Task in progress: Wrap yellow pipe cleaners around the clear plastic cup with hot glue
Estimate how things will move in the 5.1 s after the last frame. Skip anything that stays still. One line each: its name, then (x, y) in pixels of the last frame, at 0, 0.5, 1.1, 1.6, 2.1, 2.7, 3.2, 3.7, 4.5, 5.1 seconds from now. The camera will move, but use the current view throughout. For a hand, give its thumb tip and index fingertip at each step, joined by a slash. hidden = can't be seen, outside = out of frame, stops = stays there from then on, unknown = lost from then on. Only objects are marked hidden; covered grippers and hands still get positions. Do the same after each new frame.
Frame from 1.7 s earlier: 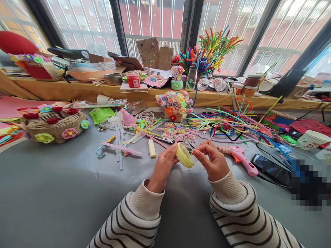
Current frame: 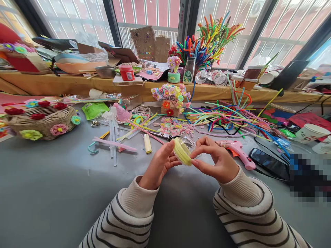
clear plastic cup wrapped in yellow: (182, 152) (180, 148) (189, 174) (185, 167) stops
left hand: (173, 140)/(182, 144) (175, 141)/(174, 141) (158, 137)/(160, 138) (165, 144)/(160, 139) (160, 143)/(152, 137) (155, 142)/(147, 138) (153, 142)/(148, 140) (156, 143)/(149, 139) (157, 142)/(153, 140) (193, 114)/(191, 111)
right hand: (192, 160)/(190, 159) (193, 154)/(189, 147) (198, 179)/(197, 177) (203, 162)/(204, 163) (196, 156)/(199, 160) (191, 152)/(198, 158) (210, 123)/(212, 126) (204, 118)/(206, 116) (194, 107)/(193, 107) (200, 99)/(189, 110)

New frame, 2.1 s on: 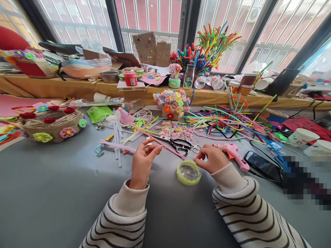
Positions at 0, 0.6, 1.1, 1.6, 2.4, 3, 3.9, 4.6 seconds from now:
yellow pipe cleaner: hidden hidden hidden hidden hidden (199, 119) (192, 117) (154, 79)
left hand: (162, 146)/(155, 140) (158, 145)/(150, 141) (156, 145)/(151, 143) (159, 146)/(152, 142) (160, 145)/(155, 143) (193, 119)/(191, 115) (178, 114)/(176, 112) (123, 86)/(122, 90)
right hand: (195, 158)/(198, 162) (191, 154)/(197, 160) (208, 127)/(210, 129) (203, 122)/(205, 120) (194, 112)/(193, 111) (199, 104)/(189, 114) (199, 113)/(197, 115) unknown

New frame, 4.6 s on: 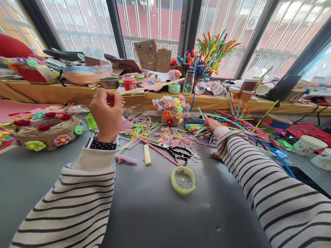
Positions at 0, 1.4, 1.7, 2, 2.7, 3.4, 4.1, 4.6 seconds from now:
clear plastic cup wrapped in yellow: (183, 180) (188, 173) (186, 165) (186, 163) (186, 161) (189, 166) (191, 170) (193, 173)
yellow pipe cleaner: (153, 86) (244, 147) (234, 148) (236, 153) (230, 148) (239, 152) (224, 146) (217, 147)
left hand: (120, 93)/(119, 98) (189, 174)/(188, 176) (182, 164)/(182, 166) (180, 162)/(180, 165) (185, 167)/(186, 169) (188, 171)/(186, 173) (190, 174)/(189, 179) (193, 178)/(190, 182)

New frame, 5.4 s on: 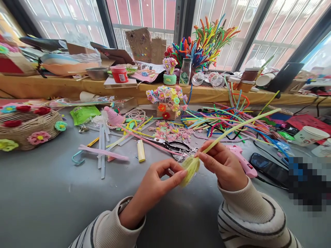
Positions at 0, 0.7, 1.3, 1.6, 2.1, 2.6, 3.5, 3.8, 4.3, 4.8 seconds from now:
clear plastic cup wrapped in yellow: (189, 169) (192, 174) (184, 170) (178, 160) (170, 157) (167, 166) (160, 165) stops
yellow pipe cleaner: (230, 131) (226, 137) (228, 134) (227, 133) (235, 133) (217, 143) (226, 172) (228, 191) (199, 188) (99, 115)
left hand: (187, 172)/(182, 180) (187, 182)/(179, 188) (182, 179)/(178, 184) (179, 173)/(180, 177) (174, 169)/(172, 170) (184, 171)/(183, 156) (168, 191)/(171, 191) (153, 198)/(154, 197) (142, 194)/(144, 191) (87, 178)/(92, 176)
right hand: (200, 154)/(204, 149) (201, 155)/(204, 151) (197, 160)/(196, 153) (189, 161)/(190, 159) (196, 153)/(195, 157) (195, 157)/(194, 162) (222, 168)/(220, 173) (249, 183)/(242, 182) (255, 179)/(248, 178) (252, 177)/(245, 175)

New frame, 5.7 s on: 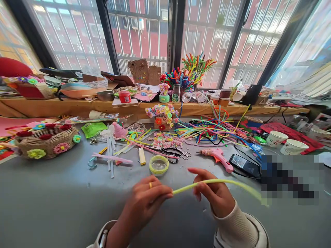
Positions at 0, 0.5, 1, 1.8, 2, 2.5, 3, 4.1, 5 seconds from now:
clear plastic cup wrapped in yellow: (159, 165) (155, 159) (159, 142) (170, 152) (170, 154) (168, 156) stops
yellow pipe cleaner: (217, 181) (216, 177) (187, 173) stops
pink hot glue gun: (217, 156) (217, 156) (217, 156) (211, 142) (206, 142) (200, 148) (199, 148) (201, 147) (202, 147)
left hand: (168, 194)/(171, 194) (154, 165)/(154, 165) (157, 150)/(158, 149) (163, 152)/(166, 154) stops
right hand: (199, 181)/(191, 173) (194, 173)/(190, 174) (208, 159)/(207, 162) (207, 147)/(217, 144) (201, 148)/(212, 144) (196, 153)/(206, 158) (197, 154)/(207, 160) (200, 154)/(209, 160) (202, 153)/(209, 159)

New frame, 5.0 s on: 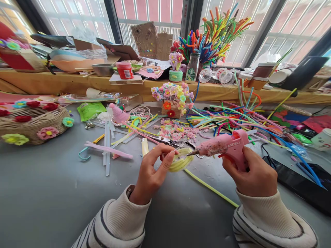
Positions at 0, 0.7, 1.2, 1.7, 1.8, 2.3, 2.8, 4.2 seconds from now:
left hand: (173, 153)/(177, 157) (173, 154)/(177, 157) (173, 154)/(176, 157) (172, 154)/(176, 158) (172, 154)/(176, 158) (172, 155)/(176, 158) (170, 154)/(176, 158) (170, 158)/(175, 164)

